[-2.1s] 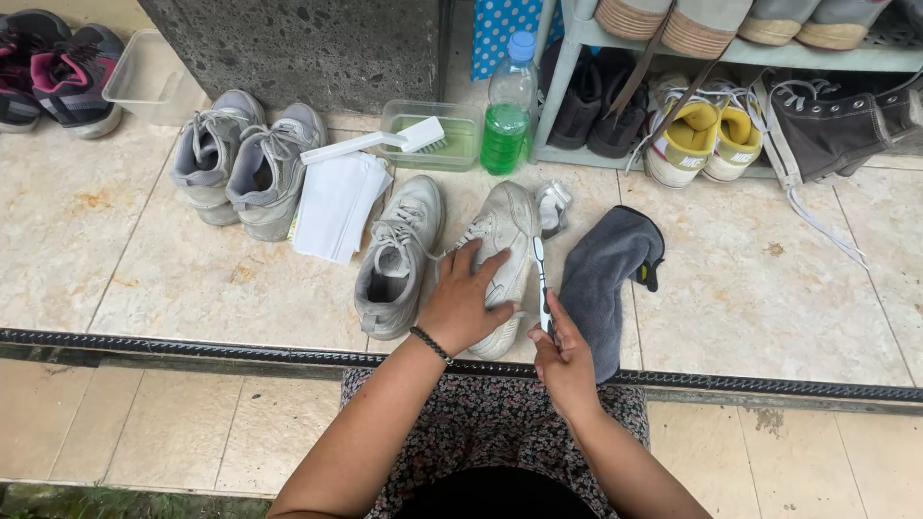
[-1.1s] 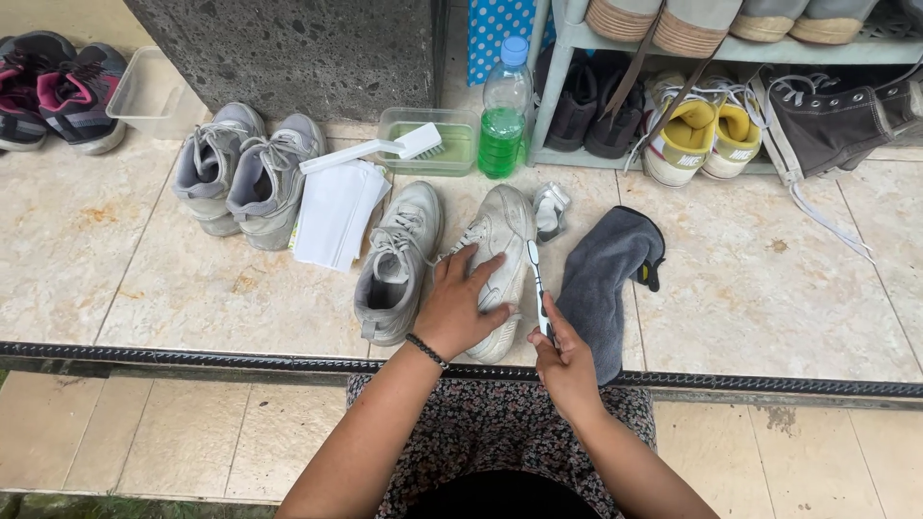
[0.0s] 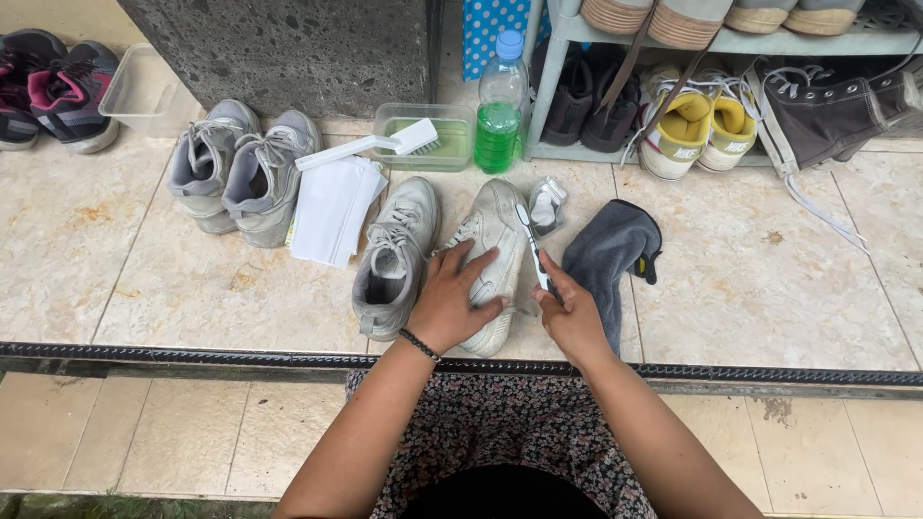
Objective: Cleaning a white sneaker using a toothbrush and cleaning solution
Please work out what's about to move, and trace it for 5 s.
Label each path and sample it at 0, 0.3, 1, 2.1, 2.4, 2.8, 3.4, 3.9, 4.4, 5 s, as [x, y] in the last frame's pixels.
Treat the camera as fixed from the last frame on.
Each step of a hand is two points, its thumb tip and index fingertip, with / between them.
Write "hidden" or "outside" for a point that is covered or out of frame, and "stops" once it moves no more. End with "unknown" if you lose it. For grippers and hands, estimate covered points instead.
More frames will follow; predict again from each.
white and black toothbrush: [535, 249] [534, 268] [532, 247] [532, 232] [535, 249] [534, 270] [536, 250] [542, 243] [543, 260] [529, 214]
right hand: [541, 292]/[543, 249] [538, 314]/[540, 267] [536, 290]/[540, 245] [539, 275]/[540, 232] [542, 298]/[543, 252] [546, 321]/[541, 272] [548, 297]/[544, 252] [555, 287]/[547, 245] [560, 301]/[548, 258] [548, 246]/[536, 217]

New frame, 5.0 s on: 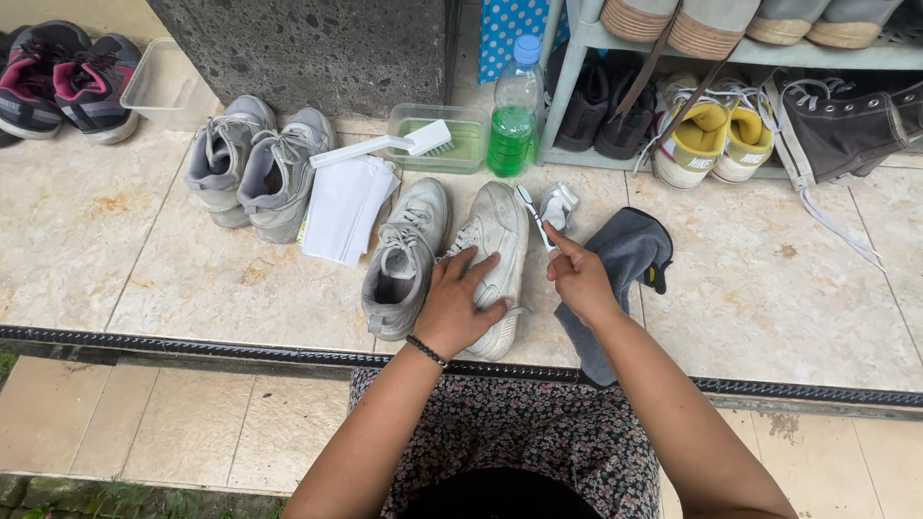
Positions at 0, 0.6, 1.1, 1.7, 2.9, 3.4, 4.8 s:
white and black toothbrush: [539, 222] [534, 223] [534, 217] [537, 228] [543, 271] [542, 269] [530, 296]
right hand: [557, 255]/[546, 226] [553, 253]/[539, 225] [555, 245]/[540, 218] [557, 262]/[543, 231] [559, 312]/[550, 276] [558, 311]/[552, 276] [542, 335]/[536, 297]

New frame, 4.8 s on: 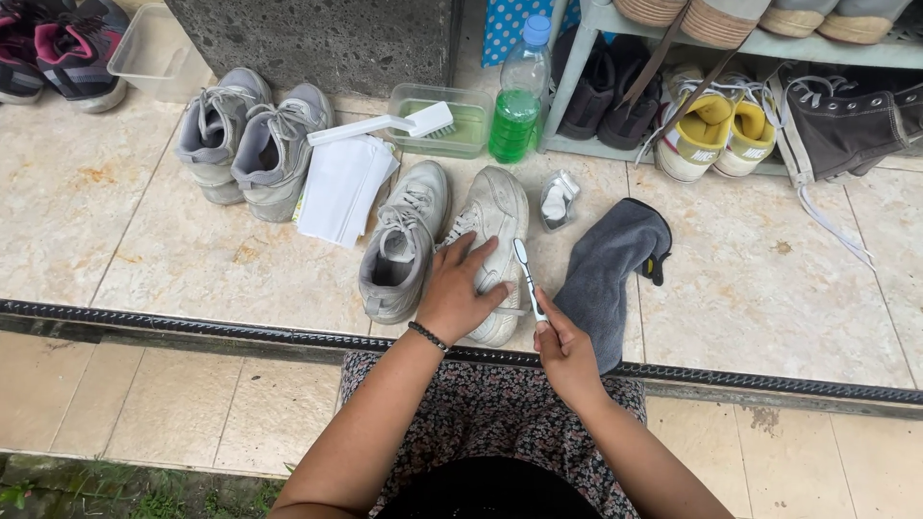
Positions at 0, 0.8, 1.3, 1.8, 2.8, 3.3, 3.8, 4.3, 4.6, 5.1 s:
white and black toothbrush: [531, 284] [532, 230] [536, 221] [534, 212] [533, 232] [539, 295] [552, 254] [543, 211] [544, 210] [554, 222]
right hand: [541, 323]/[537, 285] [543, 271]/[540, 237] [548, 255]/[543, 221] [548, 246]/[541, 214] [544, 270]/[540, 236] [550, 337]/[547, 301] [576, 293]/[559, 259] [570, 241]/[551, 216] [573, 239]/[554, 215] [584, 250]/[563, 227]

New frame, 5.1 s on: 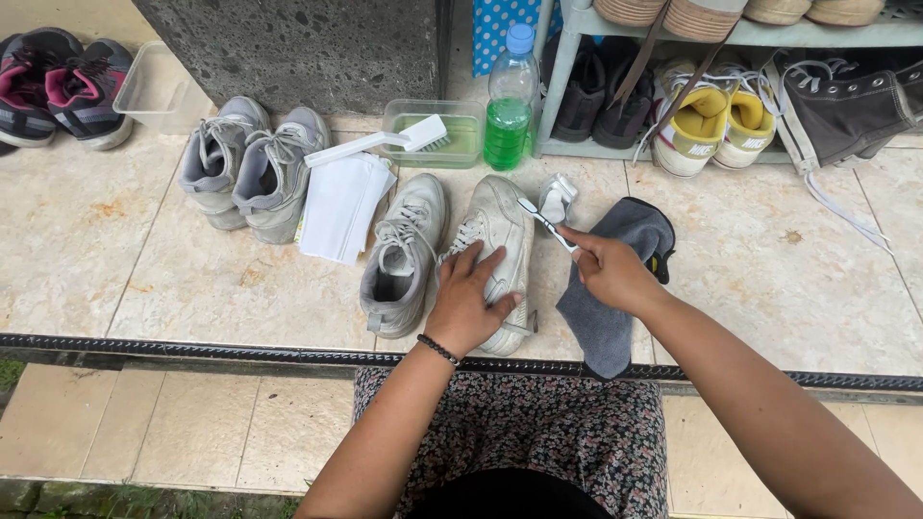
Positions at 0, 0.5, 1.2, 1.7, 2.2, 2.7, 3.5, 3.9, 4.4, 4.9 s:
white and black toothbrush: [551, 228] [556, 242] [545, 224] [557, 242] [555, 254] [547, 261] [535, 264] [550, 295] [568, 227] [567, 229]
right hand: [583, 254]/[561, 233] [589, 274]/[568, 248] [573, 252]/[554, 228] [585, 276]/[564, 248] [582, 290]/[564, 260] [570, 301]/[555, 266] [548, 301]/[541, 263] [570, 335]/[562, 298] [572, 252]/[572, 225] [572, 253]/[572, 227]

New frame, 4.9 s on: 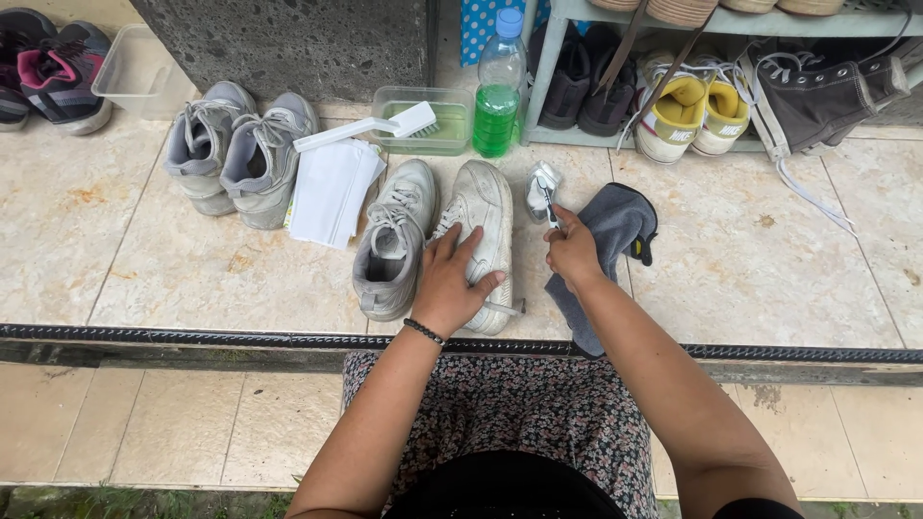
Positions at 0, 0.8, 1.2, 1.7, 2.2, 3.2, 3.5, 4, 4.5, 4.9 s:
white and black toothbrush: [551, 211] [549, 215] [564, 227] [527, 275] [509, 257] [509, 259] [520, 295] [512, 295] [508, 284] [507, 264]
left hand: [504, 275]/[478, 231] [484, 338]/[486, 242] [472, 335]/[484, 268] [485, 318]/[466, 288] [476, 325]/[474, 254] [471, 321]/[469, 250] [471, 324]/[471, 251] [471, 323]/[471, 252] [483, 317]/[478, 254] [481, 315]/[474, 253]
right hand: [556, 234]/[556, 209] [557, 236]/[556, 215] [572, 236]/[565, 214] [548, 314]/[537, 278] [529, 296]/[520, 260] [525, 299]/[518, 263] [538, 337]/[530, 300] [533, 339]/[524, 300] [527, 327]/[518, 288] [525, 304]/[517, 268]

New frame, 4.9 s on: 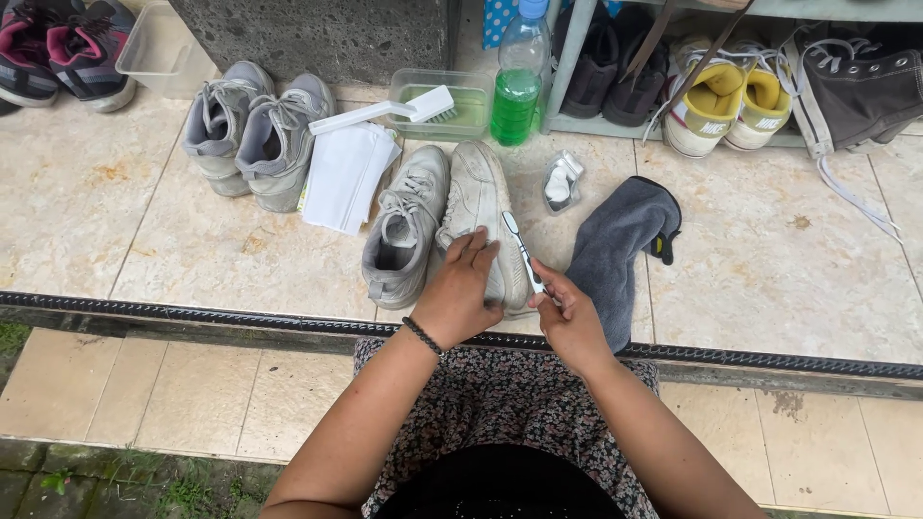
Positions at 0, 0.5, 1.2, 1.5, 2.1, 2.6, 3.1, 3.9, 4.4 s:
white and black toothbrush: [525, 257] [541, 265] [548, 310] [542, 255] [544, 285] [544, 294] [550, 293] [534, 241] [545, 238]
white sneaker: [483, 228] [502, 233] stops
left hand: [496, 307]/[492, 244] [481, 269]/[503, 260] [500, 262]/[510, 256] [497, 269]/[511, 255] [503, 259]/[512, 254] [504, 260]/[513, 255] [501, 263]/[514, 252] [499, 261]/[507, 256] [499, 262]/[507, 259]
right hand: [541, 298]/[534, 260] [553, 311]/[550, 273] [560, 362]/[555, 317] [559, 302]/[553, 264] [559, 334]/[553, 293] [560, 342]/[551, 301] [564, 338]/[556, 295] [556, 281]/[543, 249] [570, 279]/[556, 245]

